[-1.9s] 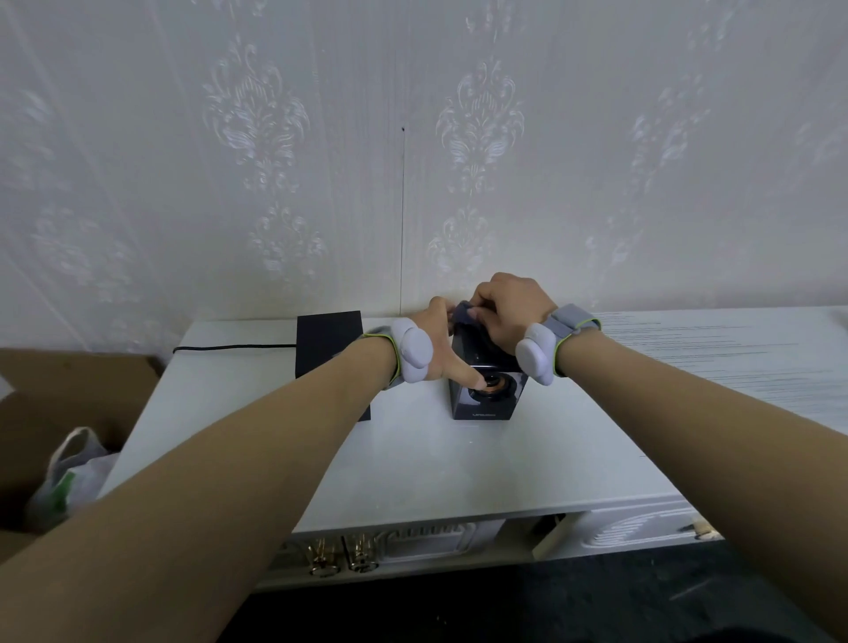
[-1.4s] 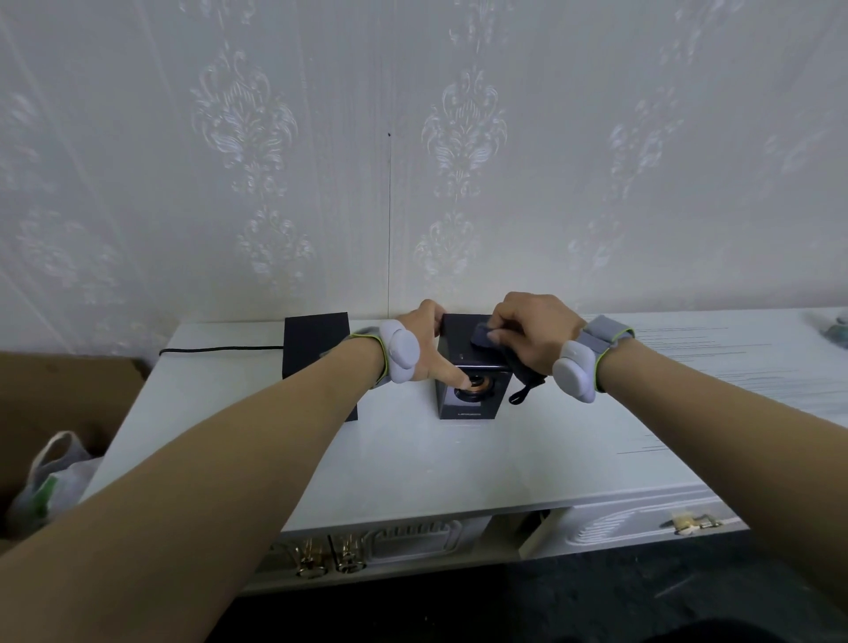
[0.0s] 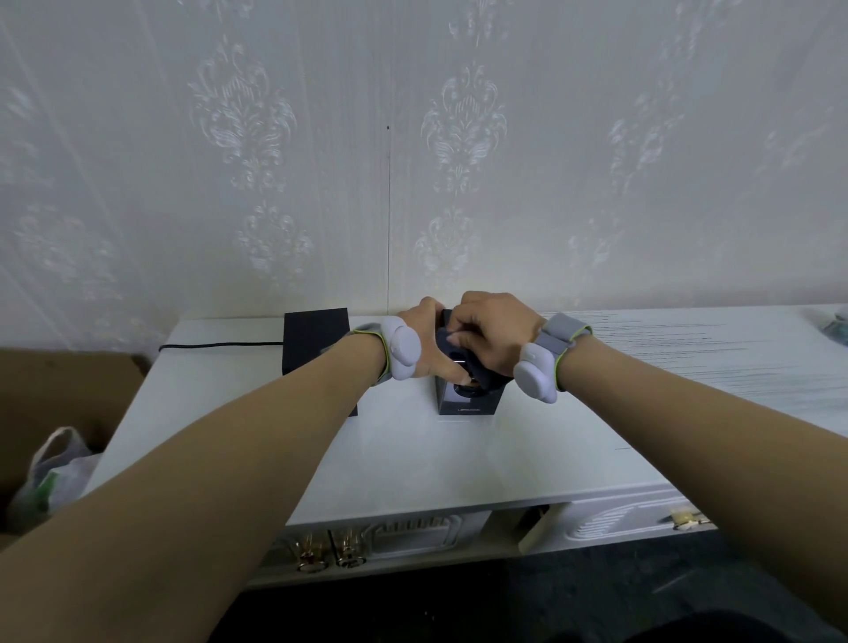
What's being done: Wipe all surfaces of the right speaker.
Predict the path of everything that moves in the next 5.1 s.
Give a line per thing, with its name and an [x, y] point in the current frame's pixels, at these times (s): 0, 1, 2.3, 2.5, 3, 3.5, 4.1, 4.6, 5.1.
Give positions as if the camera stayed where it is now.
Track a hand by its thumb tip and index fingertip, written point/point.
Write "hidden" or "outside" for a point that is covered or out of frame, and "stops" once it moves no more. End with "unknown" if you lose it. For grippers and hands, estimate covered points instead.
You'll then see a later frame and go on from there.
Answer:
dark grey cleaning cloth: [474, 363] [478, 364] [490, 371] [475, 370] [468, 327] [525, 348] [545, 360] [492, 371] [477, 344]
left hand: [467, 378]/[444, 323] [468, 383]/[441, 329] [465, 380]/[440, 324] [464, 379]/[440, 323] [466, 382]/[437, 324] [477, 382]/[445, 293] [517, 379]/[486, 333] [490, 372]/[469, 305] [486, 371]/[470, 306]
right hand: [454, 333]/[455, 336] [468, 343]/[460, 340] [476, 345]/[471, 344] [460, 341]/[453, 340] [469, 308]/[465, 306] [523, 319]/[523, 329] [549, 327]/[544, 335] [497, 346]/[494, 351] [483, 330]/[478, 333]

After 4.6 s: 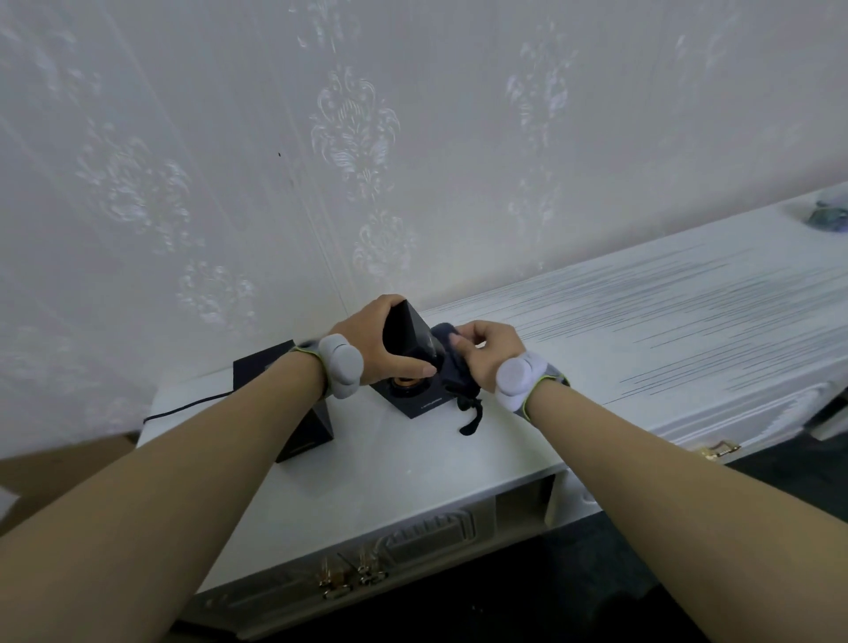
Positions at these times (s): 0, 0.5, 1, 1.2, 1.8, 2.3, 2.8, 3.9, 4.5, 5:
dark grey cleaning cloth: [453, 362] [431, 339] [433, 349] [442, 356] [422, 331] [414, 345] [443, 358] [427, 367] [427, 342] [402, 330]
small black cube speaker: [413, 361] [409, 360] [407, 360] [408, 359] [407, 361] [399, 365] [407, 361] [396, 363] stops
left hand: [436, 367]/[410, 304] [432, 367]/[409, 305] [431, 370]/[406, 304] [433, 368]/[409, 301] [425, 369]/[414, 312] [412, 377]/[411, 329] [418, 377]/[406, 313] [408, 380]/[403, 320] [405, 379]/[395, 316] [412, 378]/[411, 333]
right hand: [451, 336]/[451, 342] [432, 324]/[430, 328] [432, 333]/[432, 338] [444, 338]/[445, 345] [419, 305]/[420, 312] [412, 329]/[415, 336] [445, 342]/[447, 349] [428, 343]/[431, 352] [431, 325]/[435, 334] [406, 312]/[410, 319]

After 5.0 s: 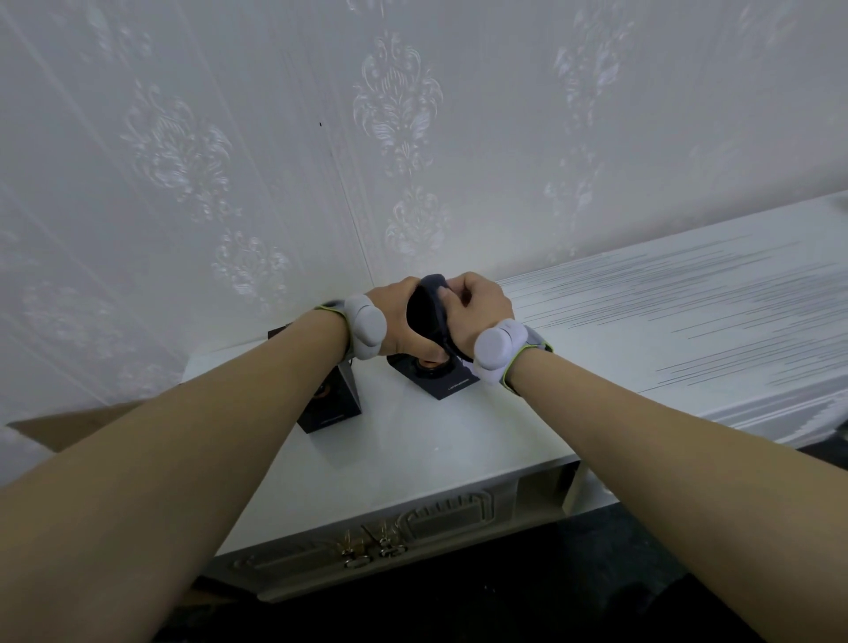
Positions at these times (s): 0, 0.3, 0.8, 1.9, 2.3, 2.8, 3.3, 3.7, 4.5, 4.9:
dark grey cleaning cloth: [436, 308] [441, 327] [469, 336] [519, 309] [492, 295] [394, 307] [379, 297] [416, 337] [430, 363] [423, 338]
small black cube speaker: [429, 341] [426, 345] [435, 340] [466, 340] [459, 344] [459, 344] [448, 342] stops
left hand: [446, 356]/[445, 311] [441, 354]/[436, 312] [442, 354]/[430, 295] [491, 352]/[468, 306] [462, 308]/[465, 252] [374, 288]/[351, 291] [372, 306]/[348, 305] [401, 338]/[392, 338] [414, 349]/[428, 363] [418, 333]/[427, 336]
right hand: [441, 289]/[445, 297] [446, 308]/[447, 316] [471, 319]/[474, 327] [511, 265]/[508, 281] [475, 248]/[474, 266] [416, 269]/[425, 288] [442, 372]/[451, 295] [454, 371]/[445, 300] [447, 369]/[437, 304] [444, 373]/[433, 306]

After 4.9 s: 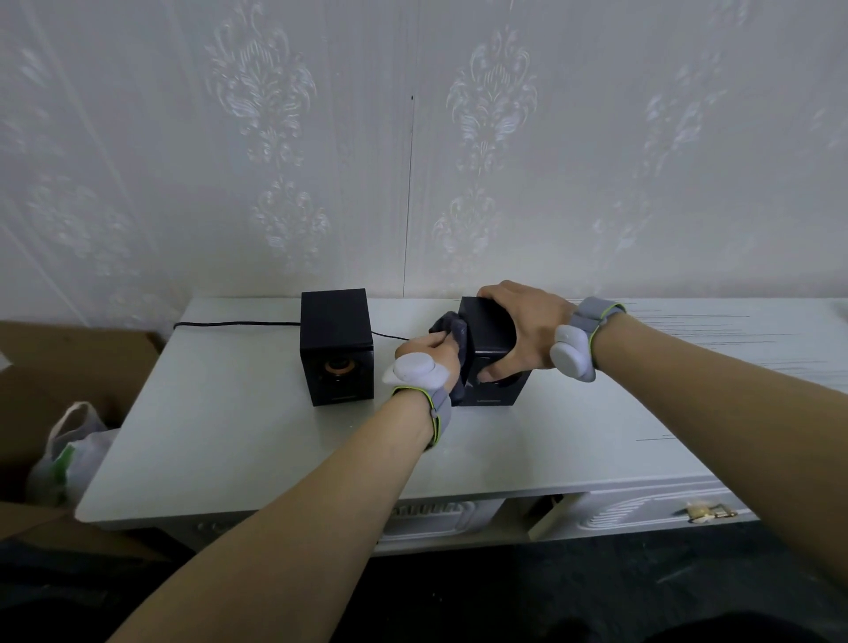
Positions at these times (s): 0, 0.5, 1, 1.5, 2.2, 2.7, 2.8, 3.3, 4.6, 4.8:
dark grey cleaning cloth: [454, 338] [464, 331] [468, 327] [482, 331] [478, 318] [494, 321] [491, 329] [466, 344] [465, 338] [471, 323]
small black cube speaker: [492, 349] [494, 349] [501, 347] [509, 348] [511, 345] [518, 346] [517, 347] [505, 346] stops
left hand: [451, 332]/[459, 337] [460, 337]/[473, 353] [466, 327]/[475, 324] [481, 344]/[489, 329] [477, 327]/[480, 305] [490, 335]/[495, 309] [489, 341]/[493, 316] [464, 351]/[469, 330] [463, 341]/[472, 325] [471, 325]/[479, 311]
right hand: [477, 378]/[475, 309] [479, 372]/[478, 305] [484, 369]/[486, 303] [490, 365]/[493, 302] [495, 365]/[499, 301] [493, 365]/[500, 309] [494, 364]/[501, 308] [492, 365]/[496, 299] [486, 367]/[490, 300] [485, 367]/[488, 303]

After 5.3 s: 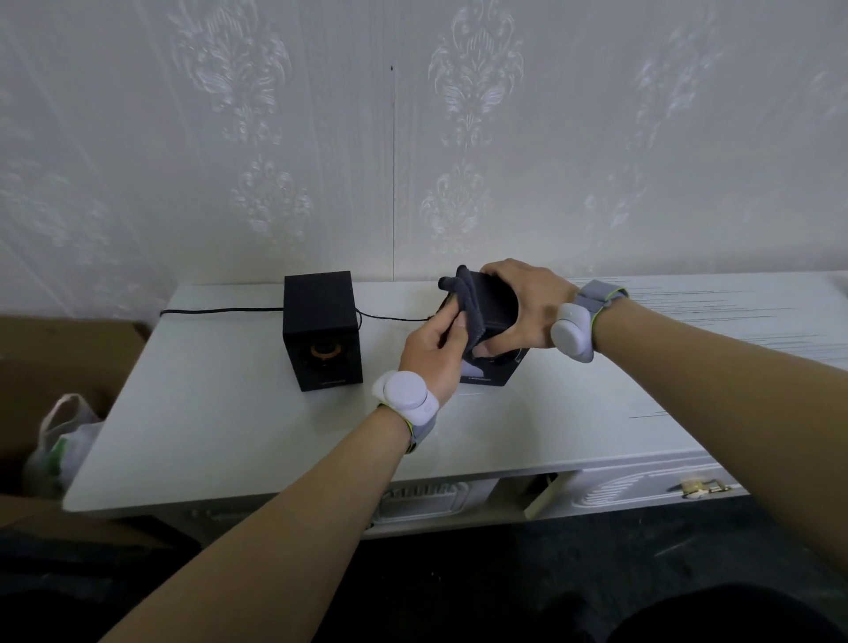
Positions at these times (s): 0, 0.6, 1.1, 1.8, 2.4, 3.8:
dark grey cleaning cloth: [468, 302] [454, 329] [457, 304] [461, 320] [437, 327] [246, 368]
small black cube speaker: [494, 327] [487, 328] [487, 327] [489, 331] [482, 329] [464, 371]
left hand: [462, 318]/[468, 291] [446, 335]/[450, 315] [461, 311]/[473, 288] [458, 322]/[465, 301] [422, 303]/[436, 298] [225, 351]/[238, 357]
right hand: [470, 351]/[476, 291] [473, 349]/[475, 283] [473, 350]/[474, 289] [467, 355]/[468, 293] [478, 354]/[475, 289] [354, 291]/[369, 278]

